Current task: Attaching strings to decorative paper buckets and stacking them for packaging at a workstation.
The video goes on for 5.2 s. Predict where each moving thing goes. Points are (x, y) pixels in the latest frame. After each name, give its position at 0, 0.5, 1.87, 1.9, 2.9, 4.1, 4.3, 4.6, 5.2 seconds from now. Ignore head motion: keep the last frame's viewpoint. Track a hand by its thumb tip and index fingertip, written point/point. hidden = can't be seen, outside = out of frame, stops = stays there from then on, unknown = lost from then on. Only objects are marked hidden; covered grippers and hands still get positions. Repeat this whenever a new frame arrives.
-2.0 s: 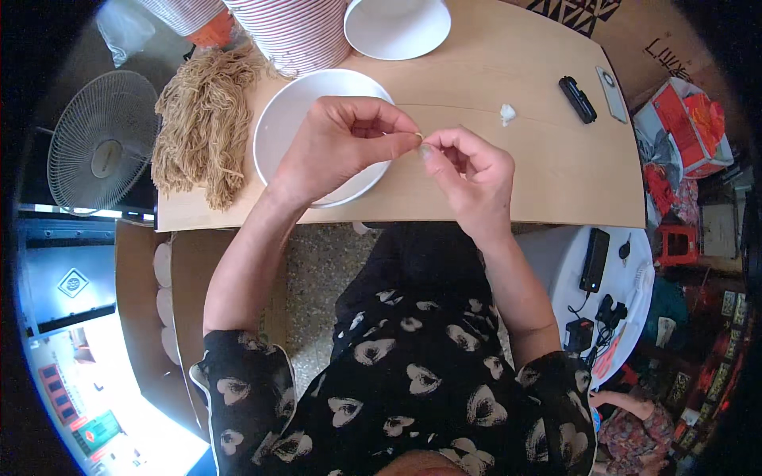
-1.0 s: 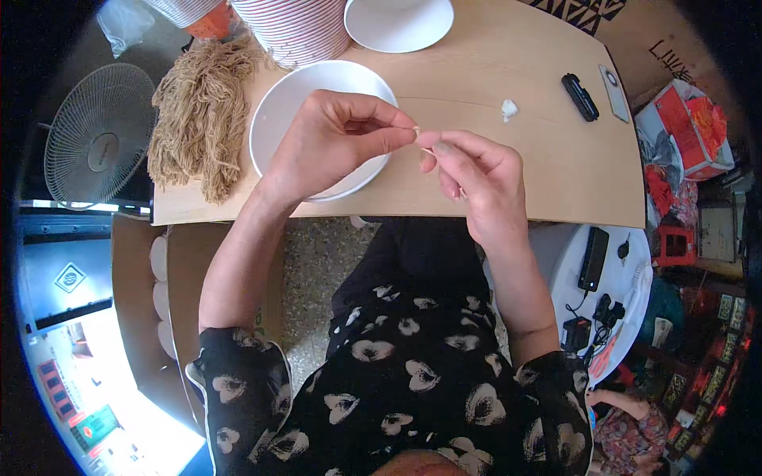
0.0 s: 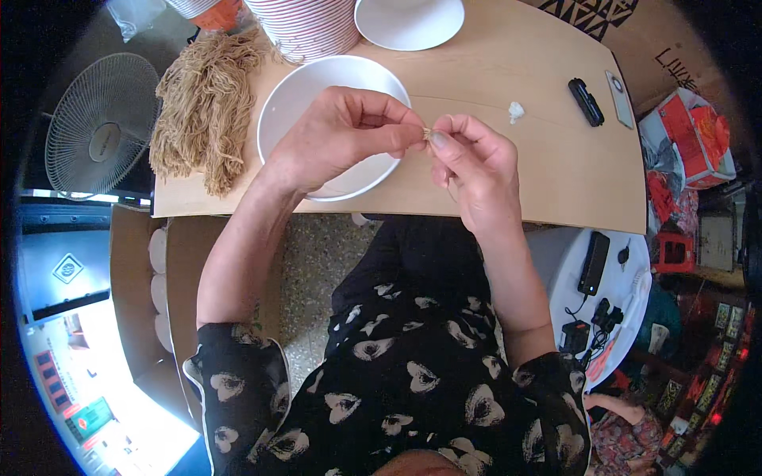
length of tan twine: (427, 134) (424, 135) (434, 141) (434, 142) (438, 155) (452, 147) (445, 146) (453, 143) (459, 140)
left hand: (410, 139)/(417, 132) (410, 135)/(416, 131) (419, 144)/(419, 113) (418, 144)/(417, 114) (415, 137)/(413, 123) (429, 143)/(434, 125) (431, 137)/(435, 124) (433, 133)/(436, 119) (447, 151)/(448, 151)
right hand: (435, 136)/(429, 134) (430, 139)/(429, 132) (438, 140)/(440, 130) (441, 140)/(440, 128) (516, 112)/(518, 108) (463, 153)/(468, 147) (465, 150)/(460, 148) (466, 141)/(448, 152) (467, 127)/(458, 135)

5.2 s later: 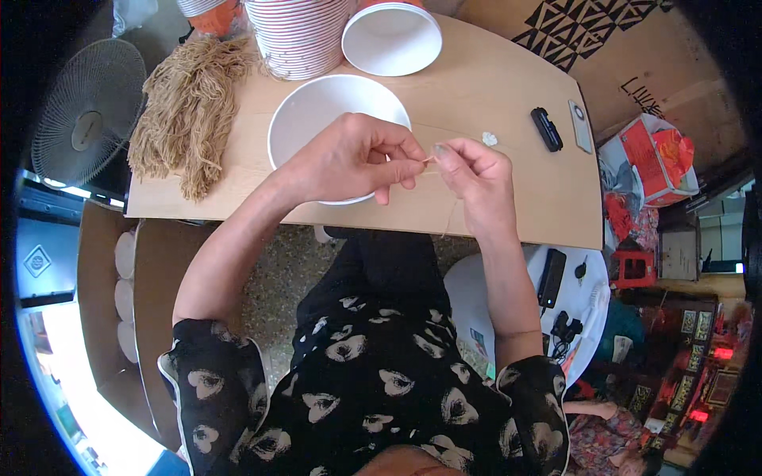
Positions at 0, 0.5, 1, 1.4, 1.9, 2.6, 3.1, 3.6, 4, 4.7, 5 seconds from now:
length of tan twine: (430, 161) (427, 172) (434, 170) (433, 167) (433, 169) (436, 163) (424, 171) (437, 176) (427, 177) (443, 160) (449, 160)
left hand: (419, 170)/(420, 169) (414, 174)/(415, 176) (416, 170)/(415, 171) (434, 185)/(426, 180) (426, 166)/(420, 175) (418, 161)/(415, 177) (419, 167)/(416, 183) (417, 156)/(410, 173) (419, 157)/(412, 174) (429, 149)/(426, 172) (430, 157)/(431, 171)
right hand: (438, 149)/(429, 156) (437, 161)/(432, 180) (443, 155)/(440, 165) (447, 151)/(442, 162) (450, 155)/(436, 170) (453, 157)/(447, 156) (428, 162)/(424, 179) (465, 153)/(453, 152) (444, 165)/(438, 167) (467, 168)/(464, 162) (469, 163)/(464, 159)

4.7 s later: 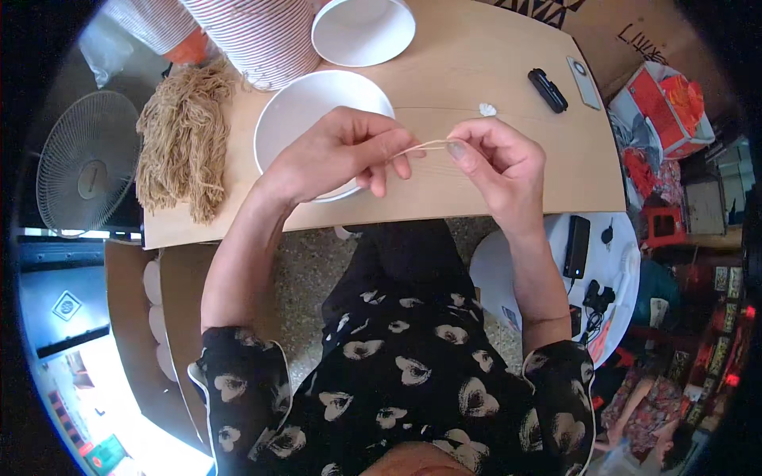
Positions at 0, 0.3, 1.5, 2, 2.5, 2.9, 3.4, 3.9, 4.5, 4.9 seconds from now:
length of tan twine: (426, 144) (432, 143) (418, 142) (401, 139) (406, 145) (410, 143) (411, 152) (415, 164) (422, 158) (416, 162)
left hand: (409, 135)/(413, 159) (410, 144)/(416, 158) (393, 146)/(400, 143) (397, 139)/(399, 148) (398, 143)/(401, 147) (403, 147)/(404, 150) (401, 155)/(406, 153) (404, 172)/(411, 162) stops
right hand: (453, 148)/(450, 142) (454, 143)/(449, 139) (435, 122)/(418, 115) (428, 146)/(430, 130) (413, 151)/(417, 144) (412, 157)/(423, 134) (414, 160)/(414, 144) (424, 164)/(418, 153) (433, 151)/(428, 148) (424, 159)/(422, 144)

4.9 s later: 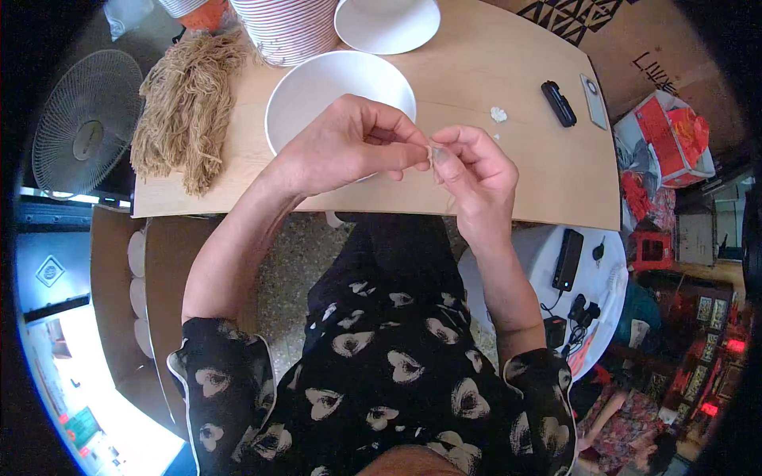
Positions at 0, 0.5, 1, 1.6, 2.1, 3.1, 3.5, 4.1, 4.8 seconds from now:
length of tan twine: (430, 154) (428, 149) (432, 146) (434, 146) (430, 146) (433, 148) (432, 148) (437, 145) (453, 159)
left hand: (418, 157)/(422, 156) (419, 151)/(421, 150) (420, 146)/(425, 137) (421, 145)/(426, 138) (419, 146)/(422, 139) (416, 150)/(419, 142) (419, 151)/(422, 144) (415, 149)/(418, 140) (425, 155)/(427, 147)
right hand: (439, 152)/(438, 137) (435, 158)/(435, 139) (437, 148)/(440, 142) (444, 148)/(442, 138) (431, 152)/(432, 137) (454, 144)/(436, 137) (447, 149)/(440, 143) (464, 140)/(459, 137) (458, 170)/(463, 170)

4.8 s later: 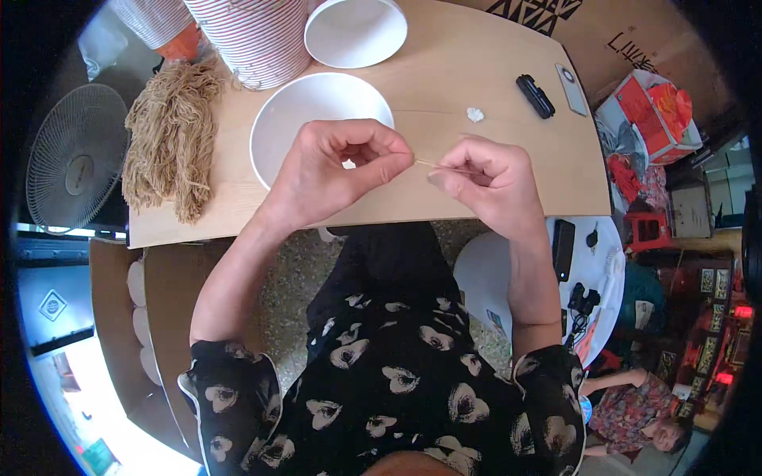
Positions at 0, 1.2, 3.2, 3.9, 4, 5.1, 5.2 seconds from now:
orange paper bucket with white interior: (320, 136) (320, 136) (304, 109) (359, 110) (359, 111) (352, 109) (350, 110)
length of tan twine: (430, 164) (452, 140) (274, 154) (317, 103) (319, 103) (324, 93) (321, 94)
left hand: (401, 164)/(403, 155) (380, 183)/(376, 181) (239, 212)/(240, 203) (293, 180)/(287, 174) (303, 180)/(298, 173) (355, 153)/(352, 145) (356, 151)/(353, 144)
right hand: (436, 175)/(441, 174) (525, 112)/(511, 119) (388, 137)/(379, 119) (383, 148)/(380, 131) (384, 147)/(380, 131) (380, 139)/(367, 124) (378, 140)/(366, 123)

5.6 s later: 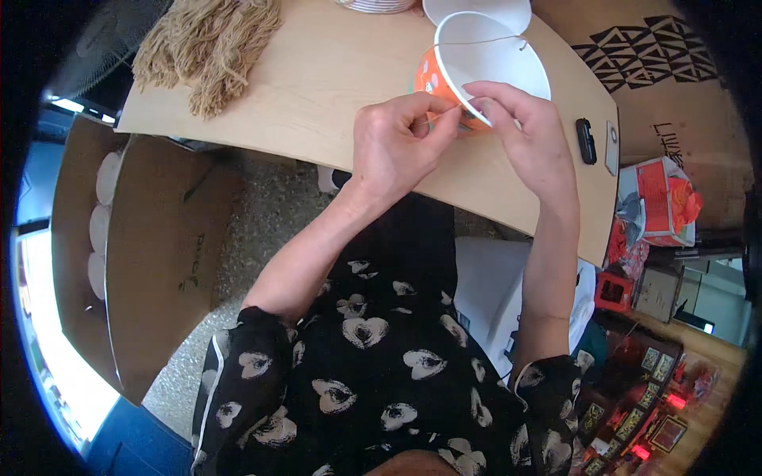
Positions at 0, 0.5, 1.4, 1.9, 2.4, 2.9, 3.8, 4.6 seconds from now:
length of tan twine: (438, 45) (438, 48) (480, 48) (484, 67) (483, 74) (488, 83) (479, 83) (469, 76)
left hand: (451, 118)/(445, 117) (449, 115)/(441, 111) (510, 8)/(510, 7) (485, 52)/(499, 47) (475, 51)/(478, 49) (478, 81)/(475, 87) (463, 81)/(472, 83) (459, 82)/(459, 51)
right hand: (488, 101)/(473, 91) (468, 106)/(460, 102) (475, 90)/(471, 91) (500, 78)/(484, 86) (510, 70)/(490, 74) (514, 77)/(494, 84) (496, 77)/(494, 76) (475, 68)/(466, 71)

